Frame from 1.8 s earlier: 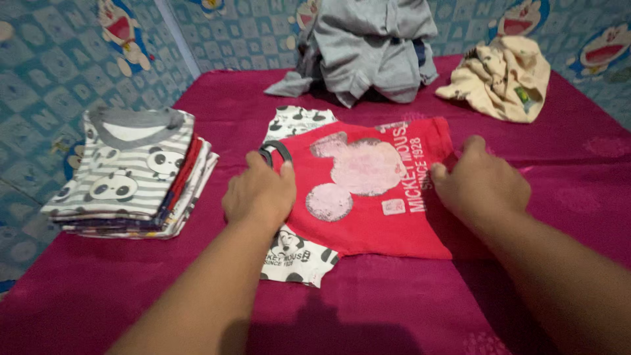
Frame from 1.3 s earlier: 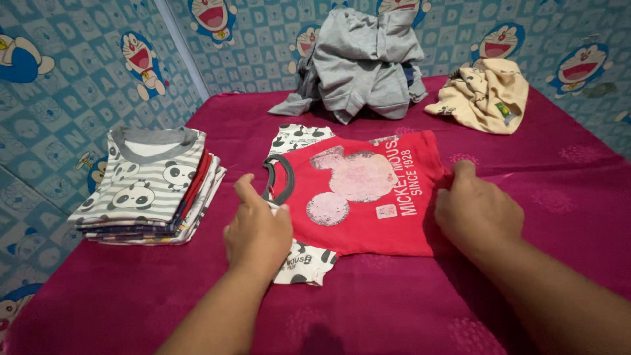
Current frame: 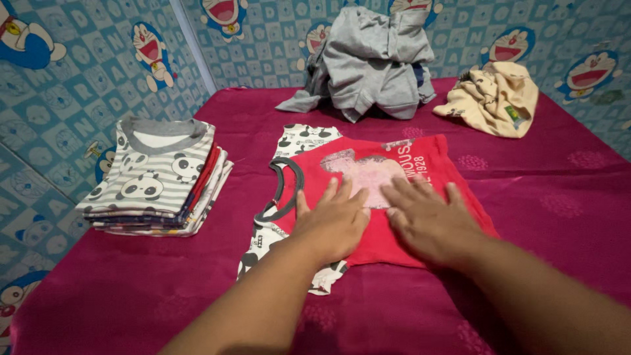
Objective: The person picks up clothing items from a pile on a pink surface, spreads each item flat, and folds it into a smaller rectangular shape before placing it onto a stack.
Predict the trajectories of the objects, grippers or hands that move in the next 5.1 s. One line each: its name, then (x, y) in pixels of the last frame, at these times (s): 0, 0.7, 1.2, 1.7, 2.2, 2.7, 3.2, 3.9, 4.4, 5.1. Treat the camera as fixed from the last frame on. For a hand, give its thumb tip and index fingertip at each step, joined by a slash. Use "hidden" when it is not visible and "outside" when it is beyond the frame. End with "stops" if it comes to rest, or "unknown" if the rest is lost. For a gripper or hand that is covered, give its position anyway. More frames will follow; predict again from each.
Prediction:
red Mickey Mouse T-shirt: (371, 205) (365, 202) (362, 200) (363, 205) (361, 201) (366, 194) (370, 187) (374, 187) (361, 195) (361, 195)
left hand: (367, 214)/(363, 189) (338, 192)/(324, 166) (347, 181)/(335, 151) (346, 185)/(335, 158) (346, 184)/(335, 157) (342, 163)/(339, 153) (341, 150)/(351, 137) (363, 137)/(360, 124) (349, 175)/(337, 152) (332, 202)/(324, 172)
right hand: (389, 211)/(382, 181) (404, 187)/(416, 160) (423, 157)/(447, 155) (425, 162)/(455, 175) (419, 155)/(435, 161) (360, 184)/(353, 161) (383, 172)/(388, 154) (385, 175)/(387, 151) (391, 172)/(394, 152) (403, 196)/(405, 169)

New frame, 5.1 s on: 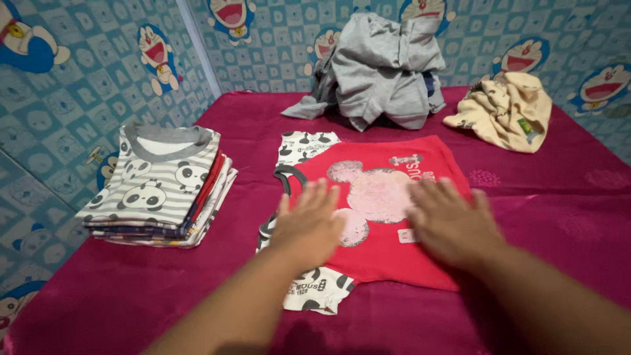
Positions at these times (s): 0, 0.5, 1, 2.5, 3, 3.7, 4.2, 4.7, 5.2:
left hand: (343, 213)/(334, 181) (357, 229)/(354, 200) (365, 231)/(359, 200) (327, 220)/(315, 188) (353, 215)/(341, 184) (328, 185)/(310, 165) (324, 180)/(308, 161) (329, 207)/(316, 180) (338, 220)/(323, 190)
right hand: (414, 208)/(416, 180) (405, 228)/(396, 198) (387, 226)/(391, 194) (434, 209)/(448, 180) (402, 207)/(409, 176) (423, 181)/(431, 159) (418, 172)/(433, 149) (425, 202)/(433, 176) (399, 219)/(404, 185)

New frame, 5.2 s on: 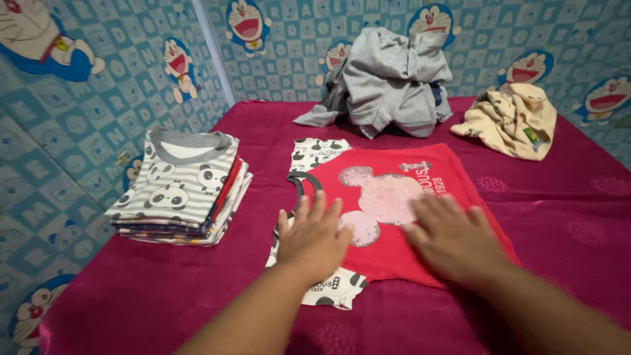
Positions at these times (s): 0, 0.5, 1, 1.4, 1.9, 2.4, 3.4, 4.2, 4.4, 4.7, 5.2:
red Mickey Mouse T-shirt: (385, 211) (382, 211) (393, 207) (455, 144) (419, 213) (410, 207) (408, 214) (394, 174) (388, 187) (391, 195) (402, 216)
left hand: (349, 227)/(335, 198) (305, 243)/(271, 229) (296, 186)/(287, 179) (223, 13)/(242, 6) (325, 123)/(313, 107) (325, 220)/(291, 205) (316, 215)/(330, 225) (313, 174)/(328, 180) (307, 215)/(311, 215) (297, 235)/(281, 219) (377, 215)/(359, 184)
right hand: (409, 228)/(414, 195) (467, 231)/(510, 243) (496, 198)/(495, 199) outside (532, 118)/(510, 130) (476, 217)/(523, 227) (482, 209)/(469, 216) (474, 179)/(477, 185) (477, 204)/(482, 212) (479, 220)/(489, 231) (404, 224)/(414, 207)

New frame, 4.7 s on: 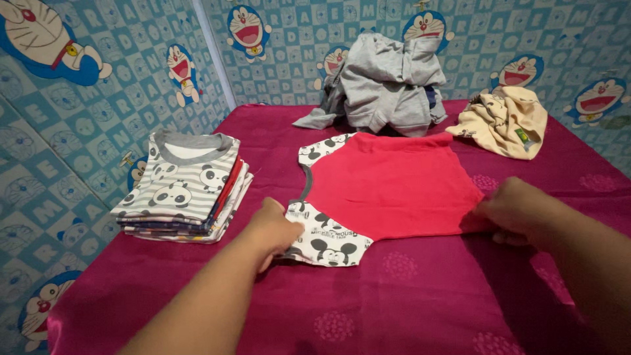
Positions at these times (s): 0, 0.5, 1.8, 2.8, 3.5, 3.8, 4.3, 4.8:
red Mickey Mouse T-shirt: (386, 187) (397, 205) stops
left hand: (298, 230)/(282, 215) (374, 209)/(357, 180) (377, 224)/(367, 193) (346, 204)/(333, 180) (372, 194)/(363, 173) (360, 188)/(350, 168) (364, 201)/(350, 177) (370, 218)/(358, 191)
right hand: (473, 215)/(483, 225) (401, 219)/(411, 202) (412, 224)/(414, 207) (449, 196)/(462, 179) (412, 196)/(413, 174) (421, 183)/(431, 164) (423, 197)/(428, 172) (412, 216)/(417, 187)

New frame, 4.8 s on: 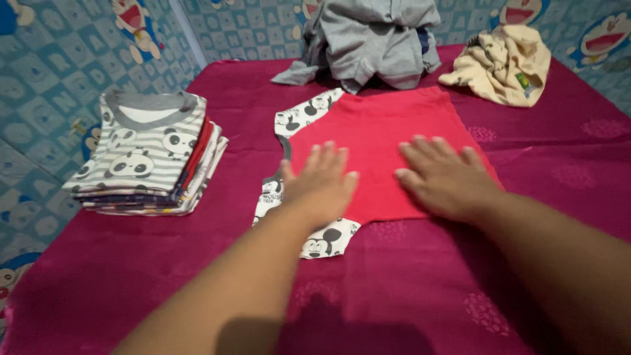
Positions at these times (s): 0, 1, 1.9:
red Mickey Mouse T-shirt: (375, 153) (371, 153) (374, 184)
left hand: (353, 175)/(340, 148) (293, 198)/(260, 178) (272, 225)/(274, 234)
right hand: (398, 172)/(404, 140) (390, 214)/(392, 167) (484, 198)/(488, 199)

